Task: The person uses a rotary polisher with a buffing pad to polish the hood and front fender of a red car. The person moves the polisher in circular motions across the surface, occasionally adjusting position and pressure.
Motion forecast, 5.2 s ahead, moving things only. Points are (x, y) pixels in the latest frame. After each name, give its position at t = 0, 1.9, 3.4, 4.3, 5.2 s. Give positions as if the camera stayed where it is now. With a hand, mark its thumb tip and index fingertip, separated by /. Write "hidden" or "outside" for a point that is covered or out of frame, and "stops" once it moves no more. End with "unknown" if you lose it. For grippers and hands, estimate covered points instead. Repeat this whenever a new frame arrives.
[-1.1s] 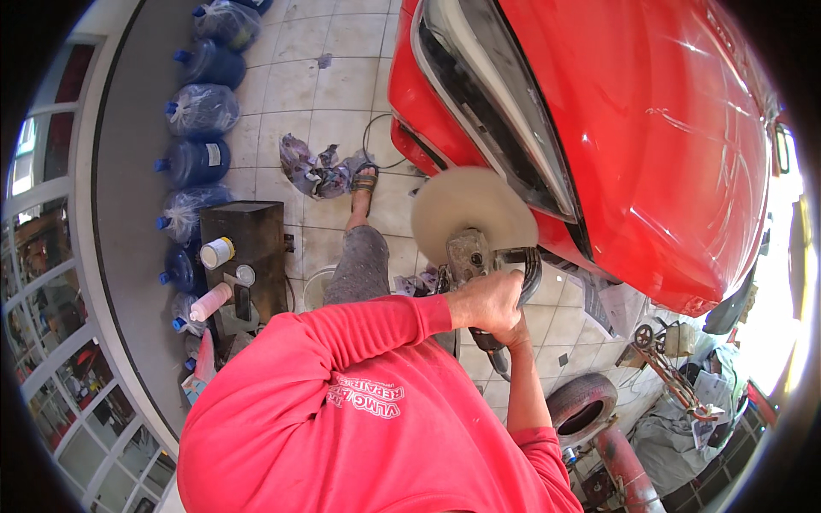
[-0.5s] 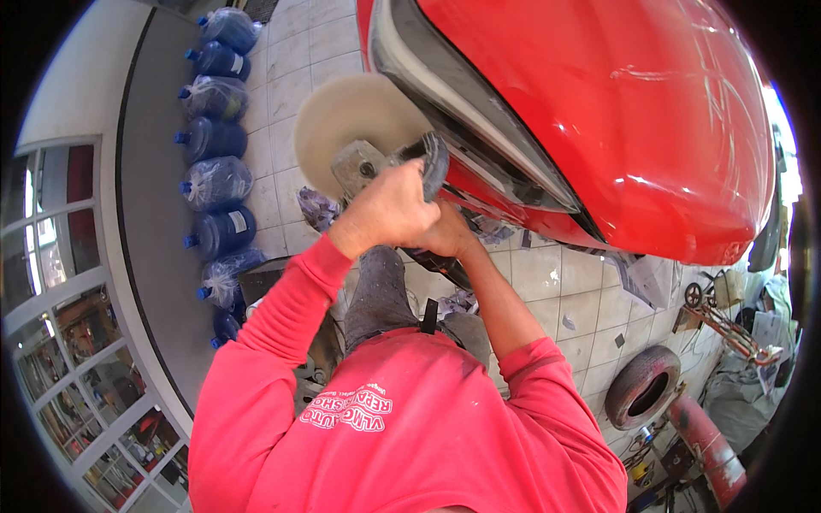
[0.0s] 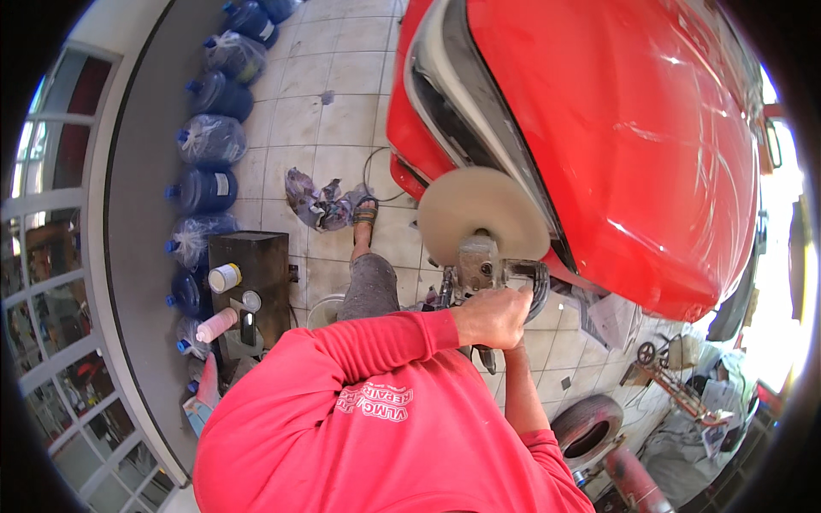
rotary polisher with buffing pad: (480, 262) (409, 214) (349, 98) (350, 93) (362, 96)
left hand: (513, 323)/(511, 302) (423, 257)/(420, 234) (322, 119)/(338, 104) (327, 114)/(337, 99) (362, 119)/(362, 110)
right hand: (461, 315)/(469, 292) (415, 275)/(420, 250) (315, 162)/(338, 156) (325, 147)/(355, 144) (350, 154)/(364, 136)

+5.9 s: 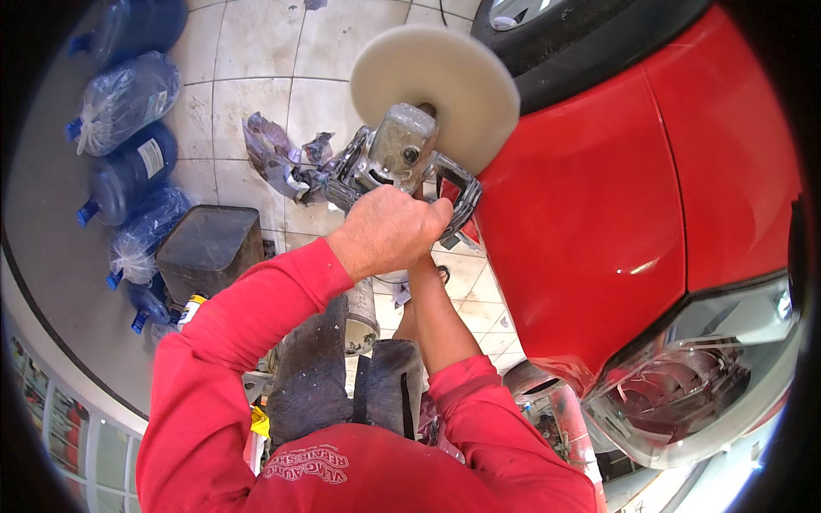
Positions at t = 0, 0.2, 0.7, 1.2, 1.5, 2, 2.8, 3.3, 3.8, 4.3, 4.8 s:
rotary polisher with buffing pad: (403, 147) (396, 161) (393, 165) (400, 153) (388, 196) (400, 185) (405, 228) (437, 263) (406, 243) (481, 288) (463, 268)
left hand: (419, 233)/(422, 218) (420, 235)/(421, 219) (419, 236)/(420, 214) (426, 220)/(425, 204) (409, 252)/(410, 238) (419, 266)/(419, 241) (446, 286)/(442, 269) (469, 305)/(468, 284) (434, 281)/(437, 257) (501, 320)/(503, 304) (483, 311)/(486, 291)
right hand: (378, 205)/(401, 179) (378, 210)/(399, 185) (378, 218)/(395, 193) (380, 213)/(396, 189) (379, 249)/(391, 226) (383, 246)/(395, 222) (420, 267)/(427, 242) (448, 302)/(450, 276) (421, 288)/(427, 249) (484, 329)/(491, 304) (468, 306)/(477, 273)

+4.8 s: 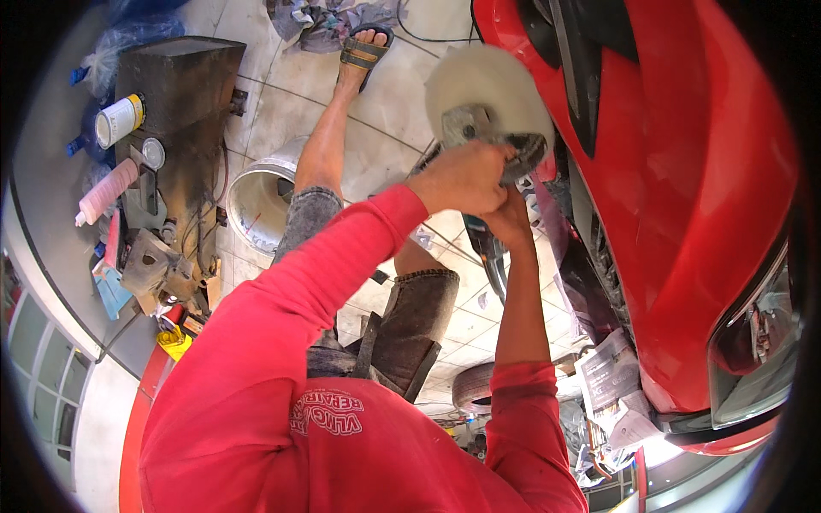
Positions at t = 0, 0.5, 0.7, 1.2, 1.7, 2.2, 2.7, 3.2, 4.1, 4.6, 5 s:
rotary polisher with buffing pad: (475, 133) (479, 165) (491, 209) (472, 144) (499, 174) (523, 270) (478, 93) outside hidden hidden hidden
left hand: (494, 193)/(504, 168) (499, 247)/(509, 216) (515, 308)/(518, 271) (545, 287)/(547, 233) (545, 325)/(544, 268) (528, 379)/(549, 335) (511, 275)/(548, 199) unknown
right hand: (465, 204)/(487, 169) (470, 240)/(484, 213) (474, 282)/(492, 252) (465, 227)/(484, 190) (466, 267)/(485, 217) (488, 335)/(528, 288) (448, 242)/(489, 196) outside unknown

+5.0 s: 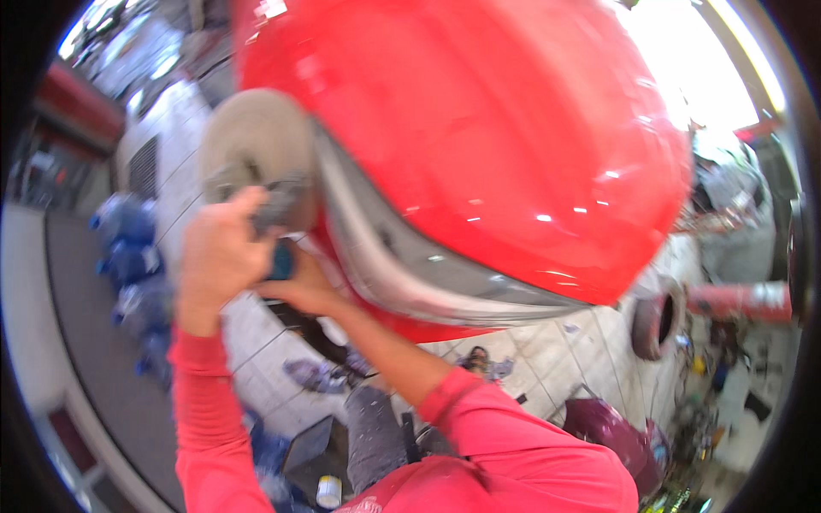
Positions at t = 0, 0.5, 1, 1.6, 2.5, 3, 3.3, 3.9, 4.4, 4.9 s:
rotary polisher with buffing pad: (250, 192) (289, 285) (285, 279) (297, 305) (371, 377) (498, 375) (427, 382) (331, 348) (307, 303) (338, 330)
left hand: (275, 232)/(259, 213) (310, 300)/(295, 287) (329, 308)/(313, 290) (338, 334)/(324, 317) (398, 435)/(397, 420) (528, 417)/(523, 409) (458, 435)/(455, 426) (345, 405)/(339, 389) (330, 351)/(316, 340) (357, 366)/(347, 356)
right hand: (260, 295)/(274, 247) (315, 356)/(321, 322) (325, 356)/(334, 317) (331, 378)/(341, 343) (427, 420)/(404, 388) (529, 412)/(512, 378) (458, 428)/(445, 390) (363, 401)/(367, 367) (334, 352)/(346, 319) (365, 374)/(378, 344)

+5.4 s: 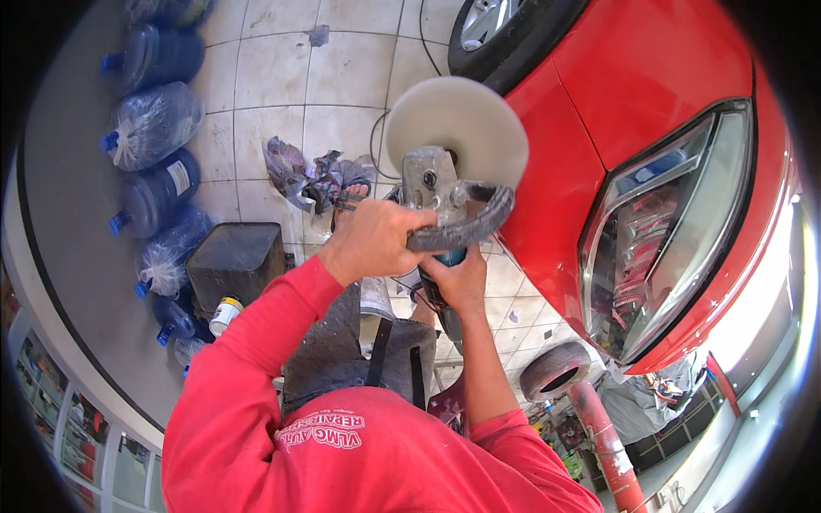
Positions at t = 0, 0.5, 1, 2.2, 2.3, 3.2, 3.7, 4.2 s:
rotary polisher with buffing pad: (434, 183) (447, 155) (411, 185) (279, 221) (288, 214) outside (495, 54) outside
left hand: (435, 250)/(424, 230) (445, 228)/(438, 211) (420, 231)/(413, 213) (322, 363)/(308, 246) (325, 372)/(321, 242) outside (459, 47)/(497, 59) unknown
right hand: (418, 256)/(449, 230) (415, 239)/(440, 211) (391, 248)/(419, 226) (320, 338)/(335, 280) (325, 338)/(335, 281) outside/(488, 16) (427, 114)/(447, 154) outside

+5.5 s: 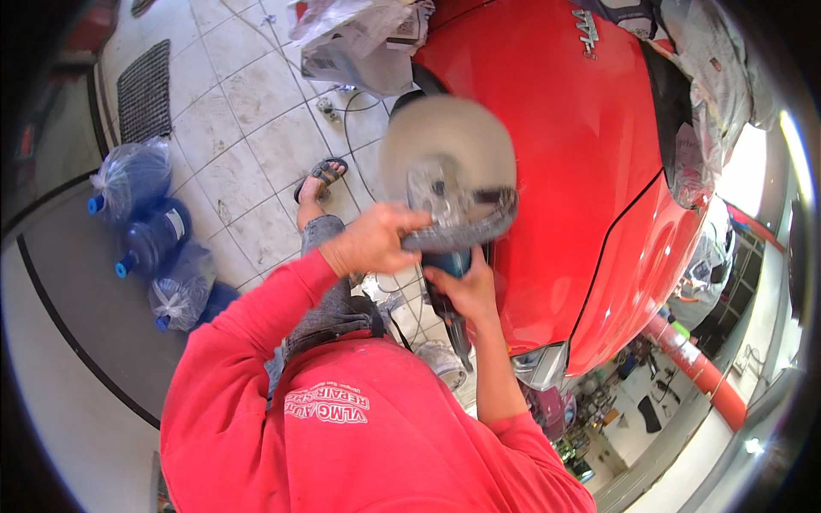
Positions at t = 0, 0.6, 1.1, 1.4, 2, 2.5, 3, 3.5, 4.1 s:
rotary polisher with buffing pad: (440, 199) (477, 279) (465, 160) (461, 176) (476, 316) (475, 340) (463, 334) (478, 343) (504, 292)
left hand: (410, 250)/(426, 226) (442, 340)/(452, 332) (430, 233)/(444, 220) (434, 249)/(446, 242) (457, 385)/(477, 370) (456, 397)/(471, 389) (440, 388)/(465, 395) (448, 387)/(480, 387) (455, 341)/(493, 360)
right hand: (427, 271)/(457, 242) (428, 330)/(465, 294) (409, 235)/(449, 194) (418, 234)/(444, 209) (429, 336)/(434, 316) (427, 352)/(429, 333) (410, 337)/(410, 320) (429, 348)/(430, 322) (429, 294)/(449, 277)

